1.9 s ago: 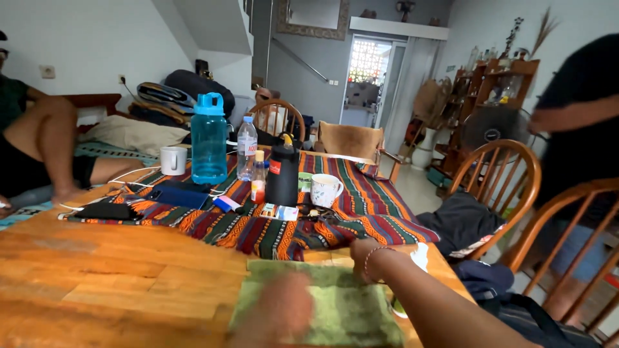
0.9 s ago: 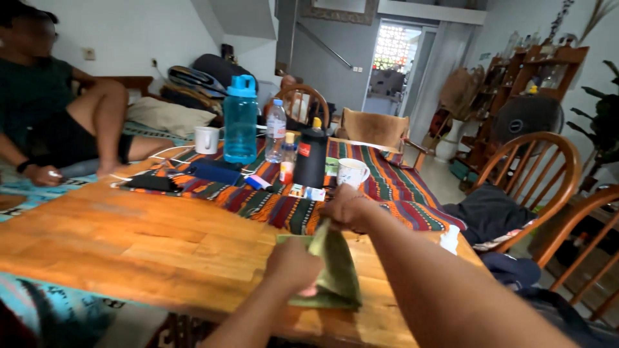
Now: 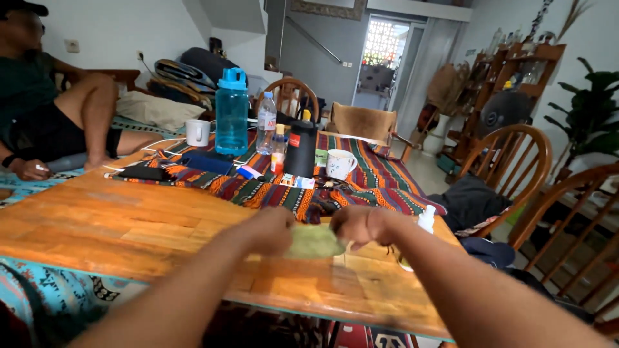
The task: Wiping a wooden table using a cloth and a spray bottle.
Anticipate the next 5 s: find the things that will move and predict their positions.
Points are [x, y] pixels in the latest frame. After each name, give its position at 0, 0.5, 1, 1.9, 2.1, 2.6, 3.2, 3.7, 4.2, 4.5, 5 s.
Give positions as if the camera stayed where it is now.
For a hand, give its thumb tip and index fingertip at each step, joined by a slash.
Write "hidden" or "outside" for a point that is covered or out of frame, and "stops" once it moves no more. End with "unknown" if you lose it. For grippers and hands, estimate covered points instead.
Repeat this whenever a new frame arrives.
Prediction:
green cleaning cloth: [314, 242] [314, 249] [294, 245] [303, 249] [381, 264] [269, 241] [380, 240] [322, 225] [381, 233] [291, 232] [305, 259]
small white spray bottle: [418, 238] [418, 238] [418, 238] [427, 234] [441, 234] [446, 231] [474, 235] [478, 233] [477, 230] [465, 233] [424, 215]
left hand: [283, 236]/[289, 232] [305, 243]/[301, 221] [325, 265]/[311, 235] [331, 258]/[320, 235] [408, 275]/[394, 246] [299, 235]/[282, 215] [401, 245]/[392, 225] [346, 224]/[333, 213] [402, 241]/[394, 222] [314, 241]/[307, 219] [303, 225]/[296, 213]
right hand: [348, 246]/[335, 238] [322, 238]/[315, 227] [373, 177]/[381, 165] [408, 232]/[441, 199] [418, 235]/[448, 210] [421, 232]/[450, 209] [450, 235]/[482, 214] [453, 232]/[482, 211] [451, 232]/[481, 213] [440, 234]/[469, 214] [408, 223]/[431, 202]

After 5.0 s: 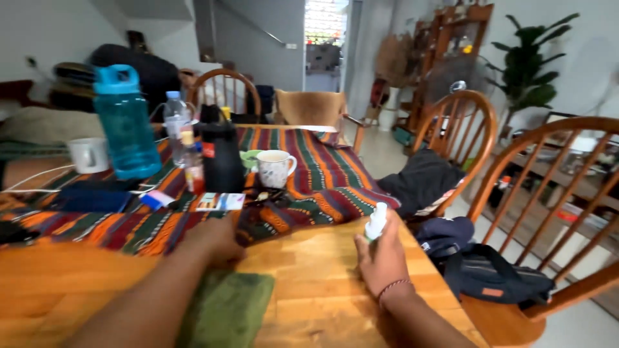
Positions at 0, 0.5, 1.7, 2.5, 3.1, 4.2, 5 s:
green cleaning cloth: [227, 311] [227, 311] [227, 311] [392, 261] [336, 248] [374, 253] [412, 282]
small white spray bottle: [373, 236] [370, 233] [227, 252] [167, 252] [170, 249] [173, 253] [199, 278]
left hand: [238, 258]/[230, 242] [222, 185]/[214, 153] [244, 240]/[219, 207] [187, 245]/[160, 208] [189, 256]/[159, 206] [190, 256]/[161, 208] [215, 279]/[188, 227]
right hand: [361, 237]/[385, 208] [358, 236]/[380, 208] [219, 260]/[219, 238] [357, 262]/[384, 251] [321, 250]/[333, 235] [341, 262]/[351, 244] [373, 287]/[396, 262]

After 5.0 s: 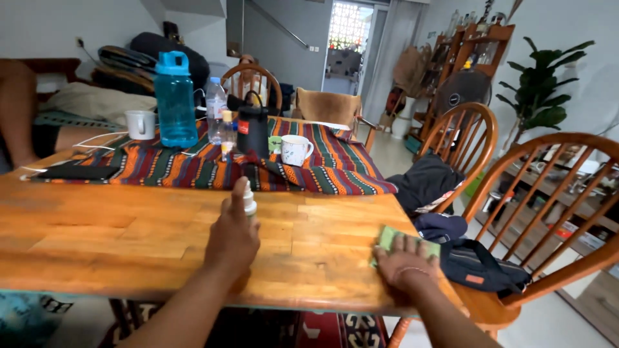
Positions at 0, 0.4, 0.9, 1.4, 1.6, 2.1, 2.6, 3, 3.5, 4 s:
green cleaning cloth: [406, 249] [287, 266] [403, 271] [302, 249] [328, 271] [348, 261] [324, 244] [376, 242] [281, 241] [396, 231]
small white spray bottle: [248, 215] [243, 222] [246, 225] [253, 222] [250, 222] [248, 213] [243, 208] [214, 206] [221, 199] [222, 193]
left hand: [255, 222]/[240, 180] [252, 233]/[236, 187] [256, 235]/[233, 187] [263, 232]/[244, 206] [259, 231]/[239, 203] [259, 224]/[238, 196] [252, 216]/[236, 193] [222, 216]/[203, 190] [229, 210]/[214, 183] [231, 203]/[214, 177]
right hand: [374, 248]/[395, 233] [266, 275]/[285, 244] [374, 277]/[390, 256] [327, 221]/[318, 228] [370, 224]/[386, 224] [311, 263]/[322, 235] [283, 241]/[306, 220] [342, 239]/[358, 222] [256, 245]/[273, 221] [365, 218]/[387, 209]

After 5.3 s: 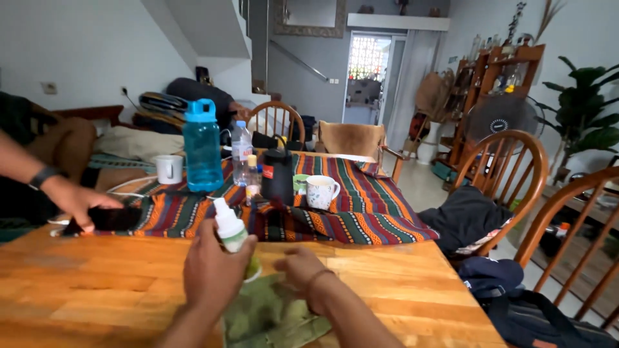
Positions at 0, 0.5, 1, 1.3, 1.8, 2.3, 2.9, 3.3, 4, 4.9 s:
green cleaning cloth: [274, 311] [274, 311] [96, 314] [136, 313] [197, 310] [177, 303] [214, 298] [274, 303] [174, 307] [214, 290]
small white spray bottle: [235, 239] [350, 259] [375, 267] [376, 266] [377, 264] [380, 265] [378, 262] [374, 260] [372, 267] [380, 261]
left hand: [251, 239]/[219, 224] [329, 266]/[305, 249] [165, 302]/[145, 274] unknown
right hand: [276, 271]/[277, 257] [331, 279]/[338, 260] [353, 278]/[371, 269] [355, 277]/[375, 269] [356, 274]/[378, 264] [358, 275]/[379, 265] [356, 274]/[379, 265] [348, 277]/[380, 265] [362, 260]/[394, 218] [376, 262]/[389, 220]

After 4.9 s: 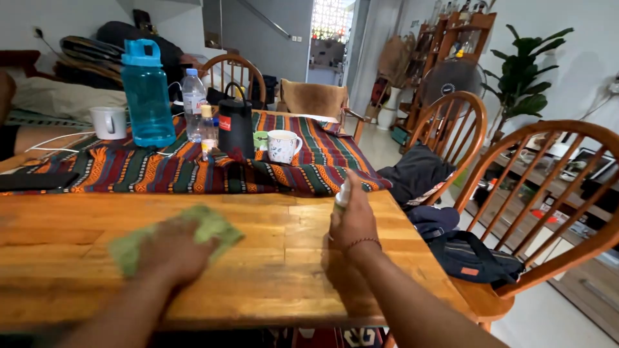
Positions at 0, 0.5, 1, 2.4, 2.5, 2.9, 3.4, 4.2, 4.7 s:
green cleaning cloth: [176, 242] [260, 238] [249, 235] [102, 245] [159, 241] [290, 258] [234, 254] [256, 231] [292, 220]
small white spray bottle: [341, 208] [367, 199] [403, 199] [345, 191] [339, 193] [362, 207] [368, 214] stops
left hand: [216, 239]/[195, 219] [292, 237]/[280, 217] [282, 239]/[263, 217] [158, 241]/[128, 219] [204, 239]/[174, 217] [319, 273]/[307, 242] [253, 250]/[258, 240] [262, 138]/[263, 149] [222, 162]/[220, 163]
right hand: [338, 209]/[350, 170] [363, 199]/[379, 163] [390, 204]/[410, 165] [341, 201]/[355, 162] [337, 201]/[350, 162] [357, 214]/[375, 172] [357, 219]/[388, 179] [281, 185]/[274, 184] [309, 168]/[317, 152]

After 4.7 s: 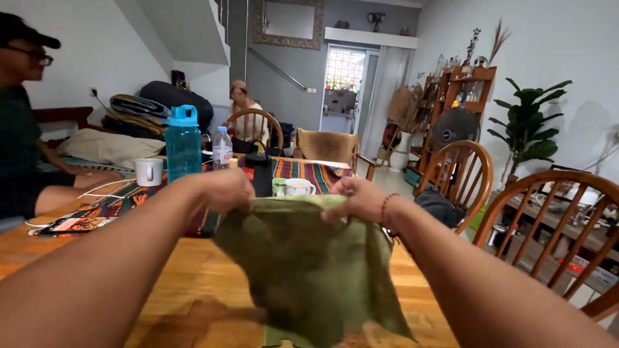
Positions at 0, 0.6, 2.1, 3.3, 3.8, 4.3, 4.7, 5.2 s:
green cleaning cloth: [309, 266] [302, 248] [284, 299] [281, 293] [289, 296] [293, 308] [292, 299] [291, 296]
left hand: [247, 211]/[246, 212] [240, 199]/[242, 199] [200, 282]/[211, 284] [224, 283]/[227, 258] [222, 281]/[223, 281] [214, 277]/[213, 284] [228, 304]/[231, 289] [210, 300]/[215, 296]
right hand: [325, 218]/[332, 203] [356, 209]/[352, 214] [379, 277]/[359, 268] [325, 288]/[329, 282] [358, 274]/[349, 272] [375, 291]/[368, 283] [355, 320]/[356, 301] [359, 296]/[358, 296]

